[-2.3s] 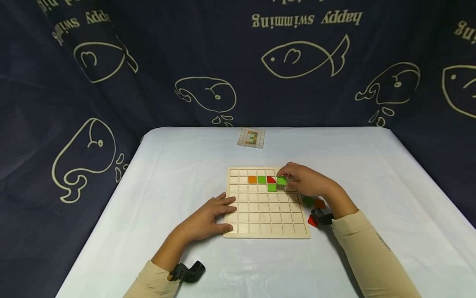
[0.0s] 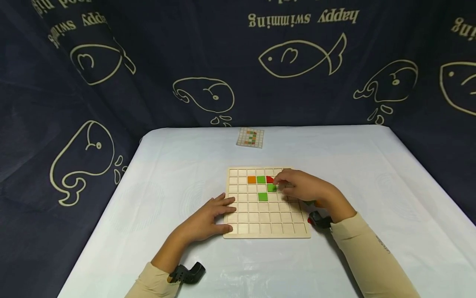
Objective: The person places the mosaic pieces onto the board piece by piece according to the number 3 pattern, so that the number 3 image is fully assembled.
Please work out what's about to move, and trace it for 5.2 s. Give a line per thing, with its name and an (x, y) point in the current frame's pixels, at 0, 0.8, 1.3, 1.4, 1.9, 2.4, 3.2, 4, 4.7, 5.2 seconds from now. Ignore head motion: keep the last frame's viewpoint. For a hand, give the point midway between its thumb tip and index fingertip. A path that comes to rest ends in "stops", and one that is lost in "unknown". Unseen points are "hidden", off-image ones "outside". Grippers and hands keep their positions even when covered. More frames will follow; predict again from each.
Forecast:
orange square tile: (309, 190) (309, 190) (309, 191) (309, 190) (315, 189) (314, 188) (295, 183) (274, 194) stops
right hand: (277, 190) (309, 191) (311, 192) (311, 193) (316, 191) (316, 189) (297, 184) (273, 195) stops

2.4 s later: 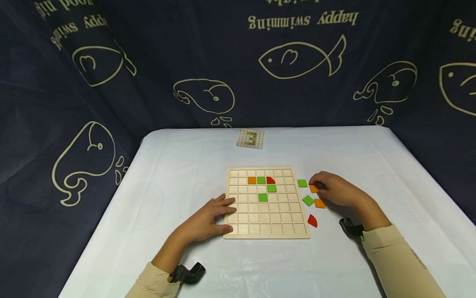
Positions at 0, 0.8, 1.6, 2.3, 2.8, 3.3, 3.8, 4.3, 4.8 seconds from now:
orange square tile: (314, 189) (296, 184) (274, 194) (273, 198) stops
right hand: (316, 189) (297, 184) (273, 196) (272, 199) (273, 198) (288, 192) (305, 197) (317, 202) (321, 206)

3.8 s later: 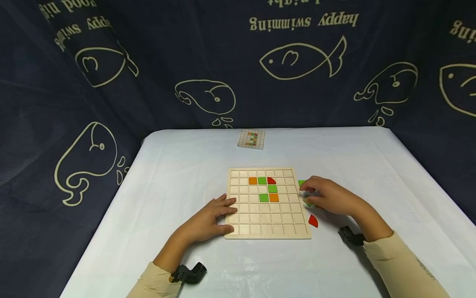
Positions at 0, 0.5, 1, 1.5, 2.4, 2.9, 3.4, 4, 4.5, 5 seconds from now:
orange square tile: (320, 204) (320, 204) (320, 203) (321, 204) (317, 199) (298, 193) (276, 195) (261, 206) (255, 215) (254, 217)
right hand: (306, 197) (317, 202) (321, 206) (323, 205) (318, 200) (299, 193) (277, 195) (261, 206) (255, 215) (254, 219)

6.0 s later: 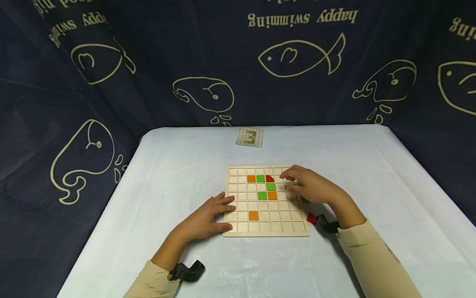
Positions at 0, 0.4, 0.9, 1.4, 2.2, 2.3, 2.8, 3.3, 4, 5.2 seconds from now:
green square tile: (302, 181) (302, 181) (301, 181) (301, 182) (302, 183) (302, 183) (302, 183) (302, 183) (299, 181) (275, 201)
right hand: (285, 184) (298, 180) (302, 182) (302, 184) (303, 185) (303, 185) (304, 185) (305, 184) (301, 183) (275, 202)

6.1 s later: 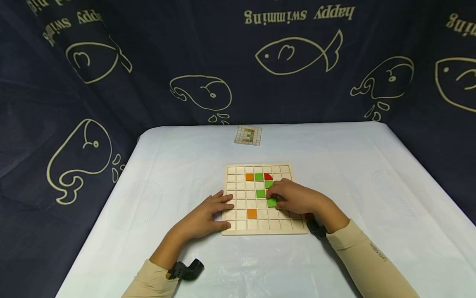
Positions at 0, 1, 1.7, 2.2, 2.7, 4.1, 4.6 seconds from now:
green square tile: (305, 196) (305, 196) (305, 197) (307, 196) (307, 196) (273, 204) (264, 210)
right hand: (272, 205) (291, 200) (305, 198) (308, 198) (309, 198) (273, 207) (265, 214)

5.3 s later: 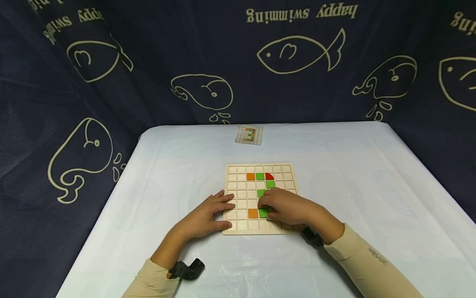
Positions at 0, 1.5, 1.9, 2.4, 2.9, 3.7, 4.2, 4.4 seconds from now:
red quarter-circle tile: hidden hidden (310, 216) (311, 211) (312, 211) (311, 207) (303, 205) (295, 205)
right hand: (263, 216) (303, 213) (310, 215) (313, 215) (314, 215) (311, 211) (302, 209) (295, 210)

